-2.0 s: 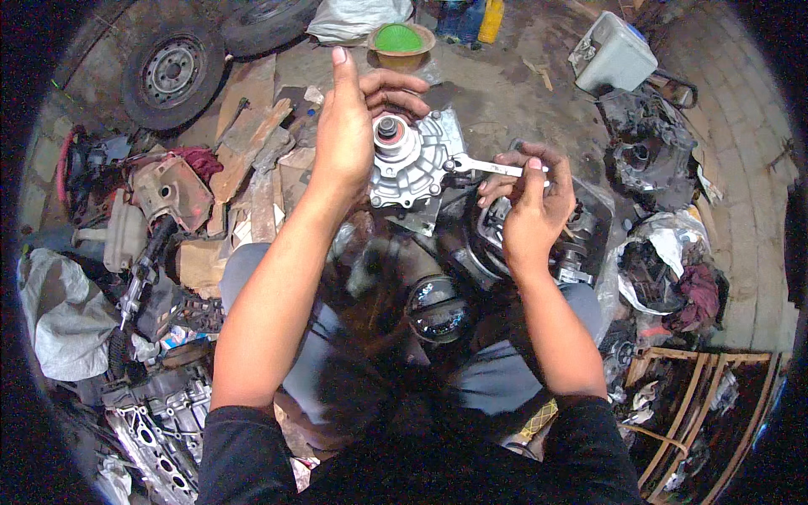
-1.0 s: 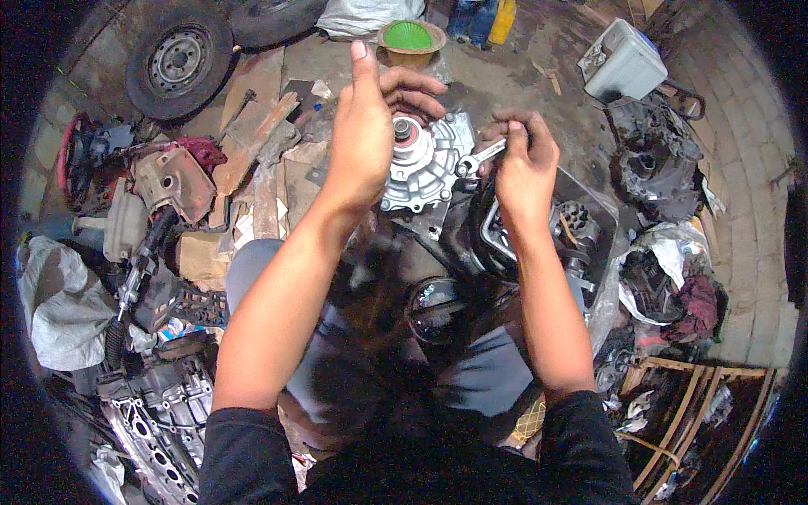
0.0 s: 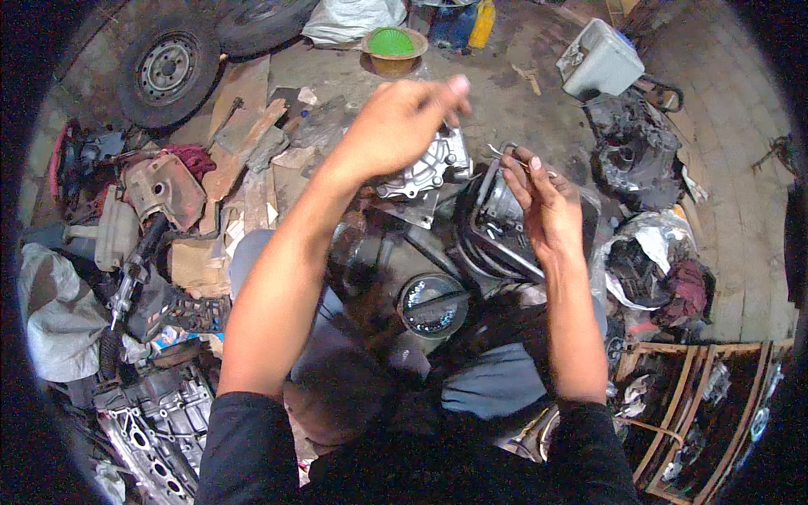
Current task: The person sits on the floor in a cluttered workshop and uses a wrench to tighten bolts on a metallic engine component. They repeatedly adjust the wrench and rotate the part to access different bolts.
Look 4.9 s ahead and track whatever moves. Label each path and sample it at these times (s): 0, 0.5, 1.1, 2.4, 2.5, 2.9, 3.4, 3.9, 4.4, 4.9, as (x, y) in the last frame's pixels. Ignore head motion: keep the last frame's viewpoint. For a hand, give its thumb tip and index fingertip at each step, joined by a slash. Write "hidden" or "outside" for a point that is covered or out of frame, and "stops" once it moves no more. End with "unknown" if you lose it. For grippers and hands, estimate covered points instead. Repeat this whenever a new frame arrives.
silver open-end wrench: (521, 164) (533, 231) (477, 201) (634, 196) (638, 197) (633, 198) (620, 195) (614, 193) (601, 193) (573, 211)
silver engine component housing: (420, 154) (416, 154) (409, 154) (404, 149) stops
small metal bolt: (456, 158) (456, 158) (456, 158) hidden hidden hidden (452, 156) (454, 163) (457, 142) hidden
left hand: (453, 71)/(458, 109) (439, 152)/(450, 141) (437, 165)/(437, 146) (441, 167)/(443, 148) (435, 167)/(439, 146) (443, 168)/(442, 144) (443, 170)/(438, 150) (447, 164)/(435, 142) (451, 149)/(455, 136) (458, 278)/(455, 267)
right hand: (537, 159)/(522, 156) (556, 216)/(533, 210) (484, 211)/(470, 195) (636, 199)/(624, 181) (639, 201)/(629, 183) (637, 203)/(626, 186) (623, 199)/(611, 182) (615, 198)/(610, 195) (605, 195)/(595, 186) (577, 215)/(567, 206)

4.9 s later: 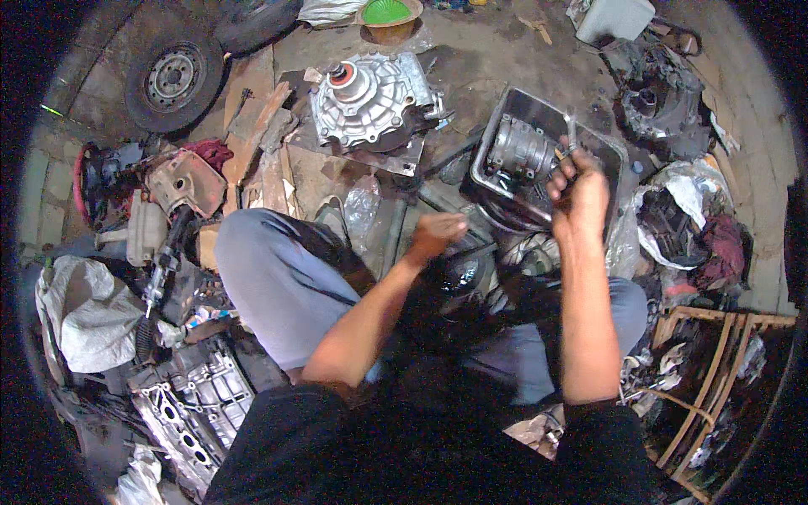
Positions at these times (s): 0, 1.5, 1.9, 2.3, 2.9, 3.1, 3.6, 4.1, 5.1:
silver open-end wrench: (573, 148) (538, 153) (424, 169) (412, 169) (419, 164) (451, 141) (497, 69) (415, 174) (456, 120)
silver engine component housing: (371, 104) (371, 104) (371, 104) (394, 108) (400, 112) (400, 111) (397, 107) stops
left hand: (465, 233)/(463, 223) (503, 205)/(515, 177) (362, 32)/(372, 24) (391, 47)/(400, 79) (403, 53)/(398, 90) (403, 53)/(398, 89) (396, 49)/(396, 88) (382, 37)/(394, 88) (335, 11)/(382, 80)
right hand: (577, 151)/(566, 144) (540, 160)/(527, 162) (429, 175)/(420, 184) (405, 178)/(403, 187) (421, 165)/(408, 176) (449, 140)/(449, 158) (491, 71)/(495, 92) (415, 176)/(404, 178) (441, 113)/(460, 121)

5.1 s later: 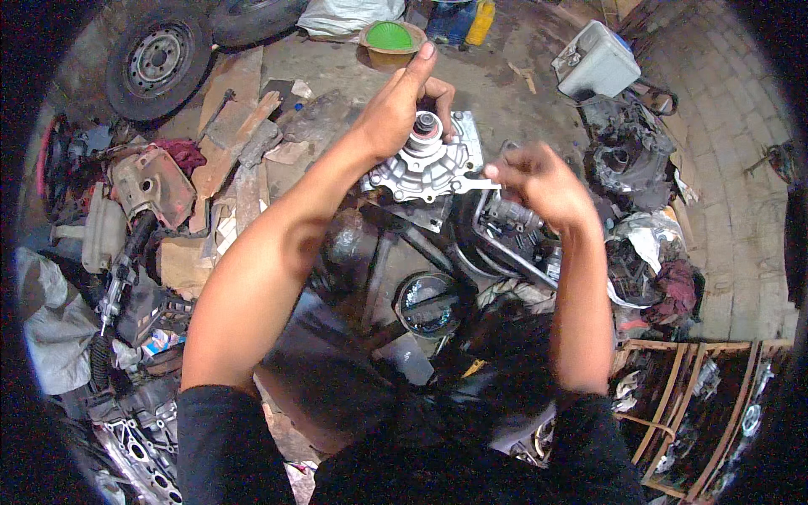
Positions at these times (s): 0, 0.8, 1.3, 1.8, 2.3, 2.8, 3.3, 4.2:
silver open-end wrench: (495, 184) (443, 233) (445, 226) (460, 226) (513, 153) (598, 157) (604, 155) (465, 217)
left hand: (427, 45)/(442, 132) (425, 49)/(440, 132) (429, 49)/(441, 132) (418, 47)/(438, 134) (453, 73)/(448, 124) (435, 194)/(453, 179) (431, 191)/(435, 173) (422, 193)/(446, 166)
right hand: (485, 176)/(494, 185) (443, 236)/(452, 215) (443, 227)/(452, 215) (459, 230)/(464, 212) (518, 151)/(513, 151) (608, 151)/(599, 151) (614, 153)/(601, 151) (472, 217)/(469, 203)

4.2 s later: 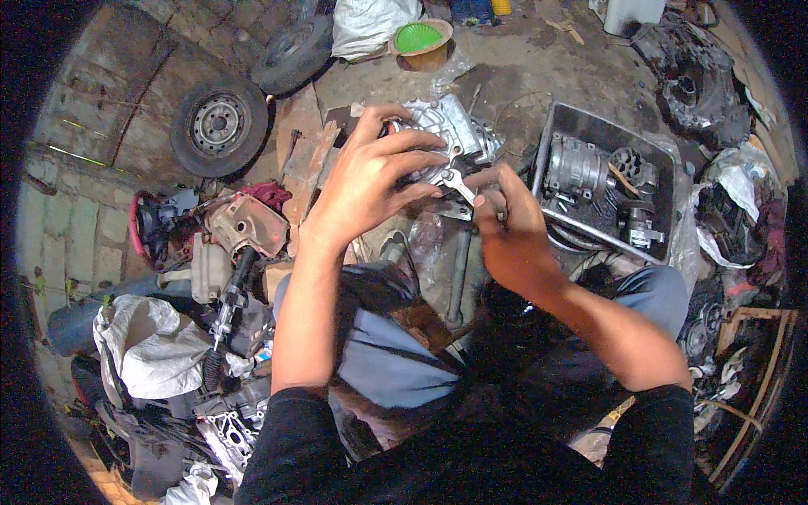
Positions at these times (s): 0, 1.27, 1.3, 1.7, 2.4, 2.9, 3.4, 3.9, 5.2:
silver open-end wrench: (475, 201) (490, 175) (487, 184) (494, 200) (446, 224) (471, 204) (502, 146) (484, 97) (465, 212)
left hand: (427, 188)/(439, 156) (357, 86)/(430, 107) (358, 85)/(431, 107) (370, 81)/(437, 105) (374, 80)/(441, 105) (383, 80)/(446, 116) (404, 88)/(436, 126) (405, 86)/(423, 118) (417, 79)/(431, 111)
right hand: (481, 199)/(477, 185) (495, 167)/(493, 168) (493, 180)/(490, 180) (490, 207)/(506, 214) (437, 217)/(460, 220) (465, 197)/(480, 201) (490, 140)/(508, 141) (475, 75)/(494, 63) (452, 218)/(456, 210)

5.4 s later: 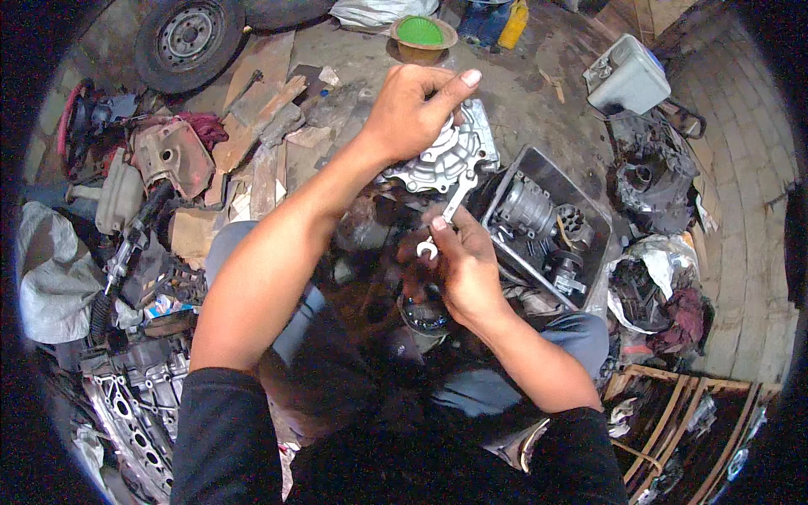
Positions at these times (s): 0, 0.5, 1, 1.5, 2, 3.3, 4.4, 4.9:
silver open-end wrench: (448, 215) (510, 194) (548, 120) (496, 227) (458, 219) (511, 120) (532, 189) (495, 204)
right hand: (435, 216)/(428, 219) (516, 189)/(520, 203) (567, 117)/(563, 127) (496, 232)/(470, 215) (456, 216)/(441, 222) (518, 90)/(526, 92) (536, 188)/(547, 183) (511, 209)/(488, 195)

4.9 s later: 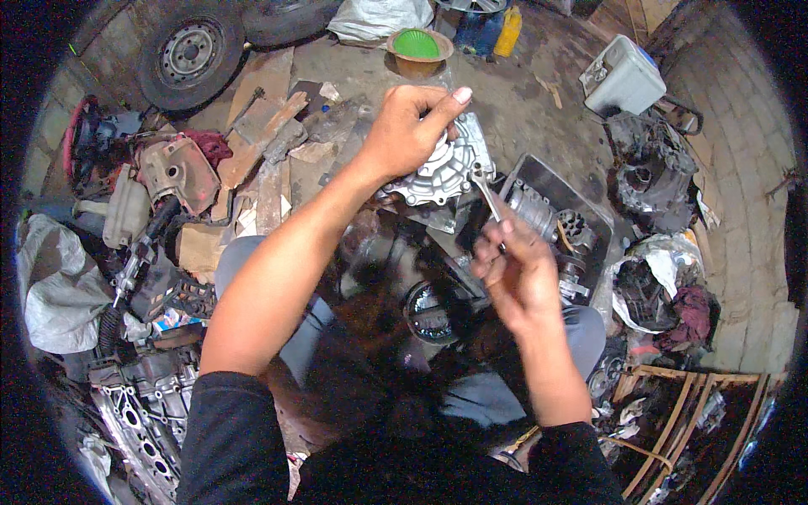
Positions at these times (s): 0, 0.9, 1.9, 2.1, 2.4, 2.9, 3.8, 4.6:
silver open-end wrench: (495, 212) (454, 224) (505, 179) (497, 162) (492, 149) (504, 211) (434, 223) (485, 218)
right hand: (510, 217)/(488, 204) (438, 231)/(434, 239) (514, 162)/(514, 170) (501, 144)/(503, 147) (498, 126)/(502, 135) (515, 207)/(493, 196) (429, 219)/(435, 213) (482, 215)/(481, 231)

